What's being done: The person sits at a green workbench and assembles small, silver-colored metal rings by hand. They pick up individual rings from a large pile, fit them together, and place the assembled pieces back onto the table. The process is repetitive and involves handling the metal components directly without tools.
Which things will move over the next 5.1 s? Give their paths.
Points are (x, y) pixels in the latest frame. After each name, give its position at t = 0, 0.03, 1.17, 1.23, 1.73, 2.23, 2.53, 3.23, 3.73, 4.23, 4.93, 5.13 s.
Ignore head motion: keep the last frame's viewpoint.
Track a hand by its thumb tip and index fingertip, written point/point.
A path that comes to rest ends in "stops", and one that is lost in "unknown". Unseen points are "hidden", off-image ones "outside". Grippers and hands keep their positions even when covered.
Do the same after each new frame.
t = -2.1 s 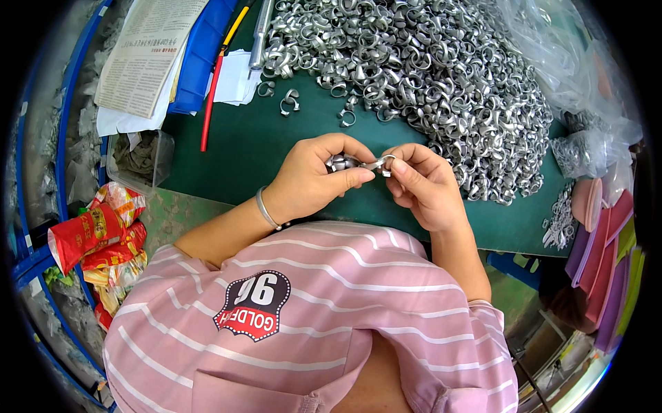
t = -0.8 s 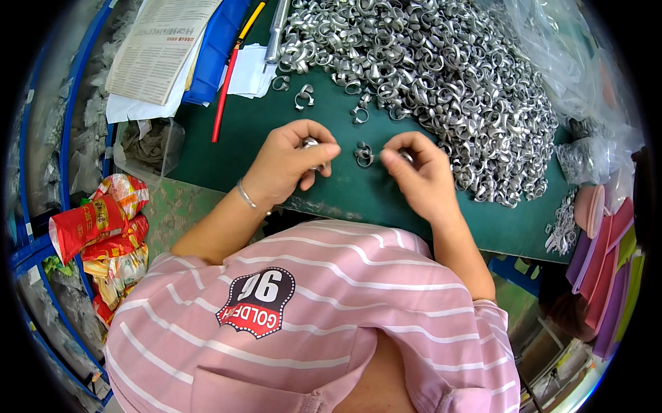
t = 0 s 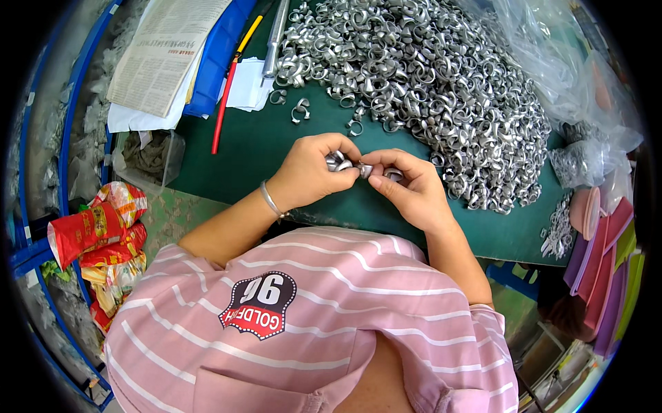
bunch of silver rings: (338, 162) (338, 161) (337, 162) (337, 162) (336, 160) (341, 181) (345, 190) (307, 172) (293, 170) (295, 162) (338, 166) (344, 169)
silver ring: (355, 127) (355, 127) (355, 127) (355, 127) (355, 127) (355, 127) (355, 127) (343, 147) (303, 155) hidden hidden hidden
interlocked pair of silver rings: (300, 110) (300, 110) (300, 110) (300, 110) (300, 110) (300, 110) (300, 110) (300, 110) (300, 110) (329, 137) (366, 165) (370, 168)
left hand: (356, 169)/(357, 160) (357, 168)/(357, 160) (359, 171)/(366, 156) (359, 173)/(366, 157) (364, 170)/(361, 159) (364, 165)/(361, 171) (347, 168)/(362, 168) (328, 164)/(329, 150) (289, 151)/(296, 150) (317, 150)/(320, 145) (364, 178)/(357, 157) (366, 177)/(364, 158)
right hand: (371, 179)/(368, 163) (371, 180)/(368, 163) (374, 187)/(400, 151) (375, 188)/(401, 152) (381, 175)/(391, 154) (390, 164)/(382, 156) (387, 164)/(380, 160) (348, 159)/(350, 147) (332, 119)/(326, 107) (339, 147)/(342, 139) (382, 176)/(385, 151) (377, 188)/(378, 165)

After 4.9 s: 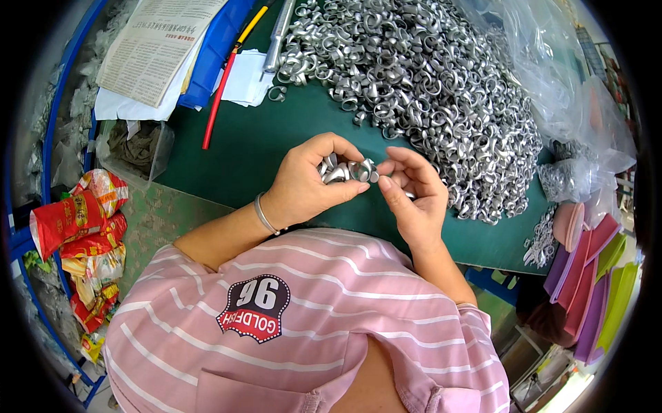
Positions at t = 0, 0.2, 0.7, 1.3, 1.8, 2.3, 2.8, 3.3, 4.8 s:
bunch of silver rings: (336, 170) (342, 174) (344, 179) (337, 169) (339, 175) (296, 144) (376, 162) (552, 84) hidden
interlocked pair of silver rings: (365, 171) (369, 175) (385, 175) (379, 171) hidden hidden hidden hidden hidden
left hand: (362, 184)/(356, 162) (364, 183)/(363, 165) (370, 181)/(363, 176) (366, 187)/(357, 168) (338, 156)/(362, 146) (285, 103)/(295, 116) (378, 132)/(392, 140) (387, 137)/(391, 132) (371, 181)/(387, 139)
right hand: (380, 183)/(385, 158) (374, 195)/(376, 172) (383, 188)/(393, 175) (395, 175)/(390, 160) (431, 157)/(401, 137) (391, 163)/(393, 153) (412, 147)/(383, 141) (568, 75)/(564, 69) (376, 172)/(392, 140)

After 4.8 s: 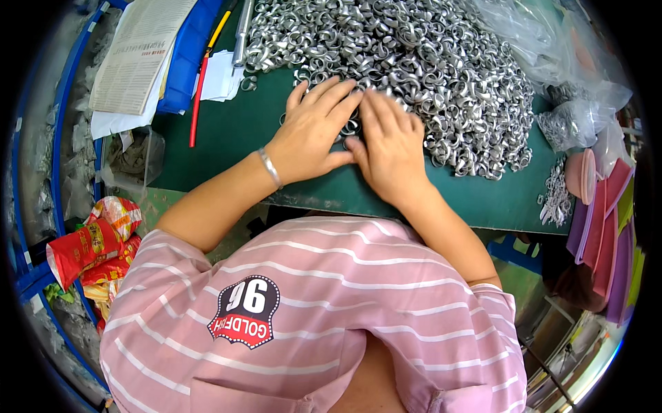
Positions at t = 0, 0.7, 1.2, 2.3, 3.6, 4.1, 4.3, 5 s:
handful of silver rings: hidden hidden (386, 153) (372, 147) hidden hidden hidden (362, 136)
silver ring: hidden hidden hidden hidden hidden hidden (390, 130) (414, 140)
left hand: (354, 150)/(360, 103) (355, 152)/(361, 140) (387, 163)/(392, 140) (360, 131)/(366, 136) (366, 140)/(373, 129) (381, 124)/(380, 110) (375, 124)/(374, 114) (369, 134)/(381, 127)
right hand: (357, 139)/(365, 103) (420, 135)/(424, 132) (407, 159)/(402, 151) (435, 154)/(418, 148) (427, 167)/(424, 137) (387, 137)/(396, 130) (390, 139)/(397, 139) (432, 131)/(411, 128)

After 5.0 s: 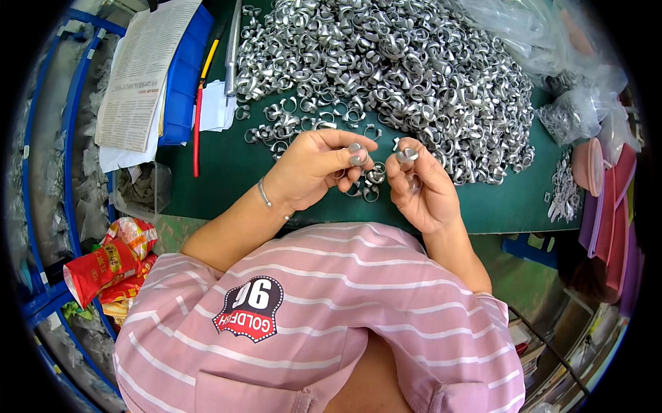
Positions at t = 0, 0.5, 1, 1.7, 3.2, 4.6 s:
handful of silver rings: (354, 157) (324, 147) (326, 154) (333, 177) (344, 157) (341, 161)
silver ring: (371, 132) (371, 133) (377, 155) (363, 160) hidden hidden
left hand: (360, 155)/(372, 146) (333, 146)/(341, 123) (330, 150)/(339, 146) (340, 159)/(358, 155) (358, 166)/(364, 152) (353, 167)/(360, 156)
right hand: (424, 146)/(402, 144) (381, 132)/(386, 128) (378, 156)/(376, 155) (370, 175)/(377, 158) (396, 166)/(400, 158) (385, 178)/(391, 165)

